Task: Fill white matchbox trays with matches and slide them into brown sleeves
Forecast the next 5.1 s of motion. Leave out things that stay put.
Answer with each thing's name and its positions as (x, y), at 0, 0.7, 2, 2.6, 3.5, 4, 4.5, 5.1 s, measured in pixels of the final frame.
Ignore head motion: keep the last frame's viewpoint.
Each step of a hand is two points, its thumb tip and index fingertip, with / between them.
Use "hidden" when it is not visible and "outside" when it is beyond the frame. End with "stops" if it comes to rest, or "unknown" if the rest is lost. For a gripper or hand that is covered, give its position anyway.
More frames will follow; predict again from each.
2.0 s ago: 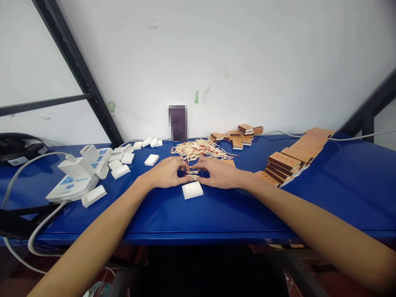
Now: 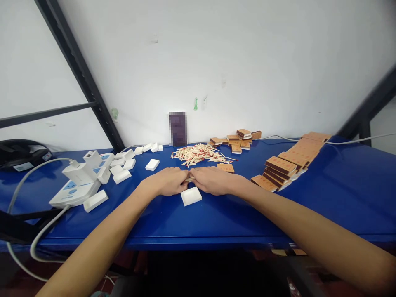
bunch of red-tipped matches: (190, 178) (193, 192) (196, 186) stops
left hand: (185, 183)/(182, 185) (190, 196)/(183, 198) (193, 189)/(190, 190) (182, 169)/(185, 167) (183, 170)/(189, 169) (182, 163)/(185, 163) (183, 163)/(180, 162) (181, 171)/(187, 170)
right hand: (193, 182)/(195, 183) (198, 193)/(203, 197) (202, 187)/(202, 190) (201, 170)/(189, 168) (198, 171)/(188, 168) (197, 172)/(189, 169) (195, 173)/(191, 175) (198, 173)/(197, 174)

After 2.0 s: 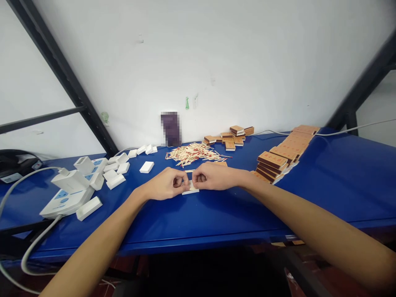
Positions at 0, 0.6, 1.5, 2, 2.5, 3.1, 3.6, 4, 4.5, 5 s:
left hand: (189, 189)/(186, 190) (177, 169)/(180, 168) (178, 170)/(184, 169) (176, 164)/(180, 163) (178, 164)/(175, 162) (176, 172)/(182, 170) (182, 172)/(188, 170) (180, 173)/(189, 171) (181, 175)/(186, 172) (178, 173)/(186, 171)
right hand: (198, 187)/(198, 190) (196, 170)/(184, 169) (193, 171)/(183, 168) (192, 172)/(184, 170) (190, 173)/(187, 175) (193, 172)/(192, 173) (190, 174)/(190, 177) (192, 175)/(188, 176) (192, 176)/(189, 178) (191, 179)/(187, 180)

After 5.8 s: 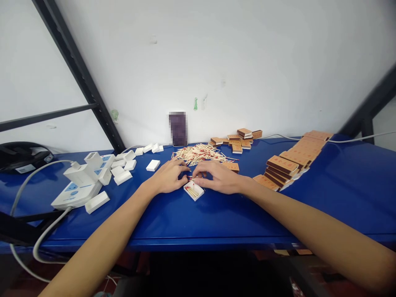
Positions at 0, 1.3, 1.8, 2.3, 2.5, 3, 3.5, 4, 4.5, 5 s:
white matchbox tray: (194, 191) (187, 198) stops
bunch of red-tipped matches: (193, 191) (187, 199) stops
left hand: (187, 176)/(192, 174) (182, 168)/(187, 165) (176, 169)/(178, 169) (178, 167)/(184, 167) (179, 168)/(186, 168) (185, 169)/(188, 169) (183, 167)/(189, 165) (179, 168)/(183, 170) (181, 174)/(188, 175) (191, 179)/(191, 177)
right hand: (194, 183)/(194, 181) (194, 173)/(189, 173) (195, 172)/(190, 175) (195, 171)/(192, 176) (195, 173)/(191, 175) (199, 171)/(193, 170) (198, 170)/(191, 171) (198, 170)/(194, 172) (196, 179)/(195, 178) (193, 177)/(193, 178)

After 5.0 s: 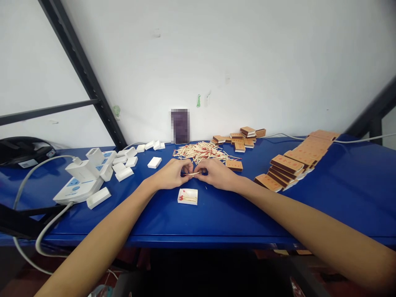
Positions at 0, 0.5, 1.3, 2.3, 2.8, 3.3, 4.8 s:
white matchbox tray: (188, 196) (188, 196) (188, 196) (190, 188) (190, 188) (192, 188) (193, 181)
bunch of red-tipped matches: (194, 174) (194, 175) (192, 189) (191, 183) (190, 187) (192, 188) (193, 180)
left hand: (192, 177)/(192, 175) (189, 178)/(187, 177) (185, 194)/(189, 187) (188, 182)/(192, 180) (187, 181)/(185, 184) (181, 186)/(181, 185) (189, 176)/(189, 179)
right hand: (194, 175)/(194, 176) (194, 177)/(195, 175) (194, 194)/(199, 195) (192, 185)/(191, 184) (193, 183)/(194, 185) (191, 181)/(195, 185) (192, 186)/(194, 179)

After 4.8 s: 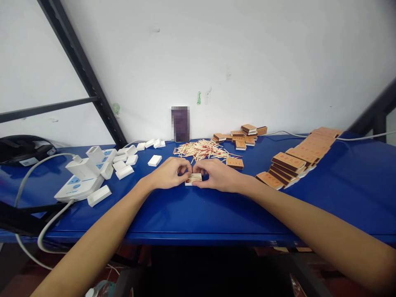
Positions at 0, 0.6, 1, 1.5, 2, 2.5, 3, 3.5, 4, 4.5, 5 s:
left hand: (189, 174)/(189, 177) (187, 166)/(187, 169) (189, 165)/(192, 164) (186, 164)/(189, 164) (190, 166)/(196, 159) (187, 162)/(194, 164) (193, 172)/(195, 172) (186, 167)/(190, 167) (188, 167)/(188, 172) (189, 171)/(195, 171) (195, 173)/(195, 175)
right hand: (193, 184)/(194, 177) (195, 188)/(199, 184) (211, 160)/(205, 156) (207, 161)/(200, 156) (206, 162)/(200, 158) (199, 168)/(199, 170) (204, 167)/(197, 167) (204, 164)/(198, 165) (199, 171)/(193, 171) (206, 176)/(206, 176) (209, 178)/(208, 181)

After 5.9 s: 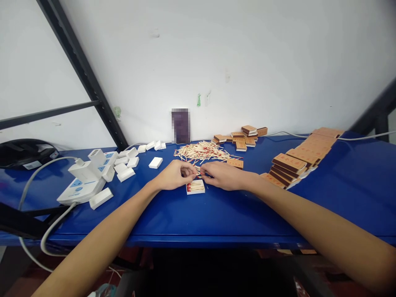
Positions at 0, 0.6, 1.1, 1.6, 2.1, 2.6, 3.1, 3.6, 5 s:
bunch of red-tipped matches: (197, 172) (195, 173) (195, 173) (195, 177) (194, 175) (193, 175) (193, 179) (195, 177) (196, 178)
left hand: (196, 178)/(197, 178) (195, 173)/(194, 171) (196, 177)/(194, 178) (191, 178)/(191, 178) (188, 174)/(188, 177) (187, 175)/(194, 177) (184, 178)/(191, 182) (187, 179)/(191, 181) (192, 179)/(194, 176)

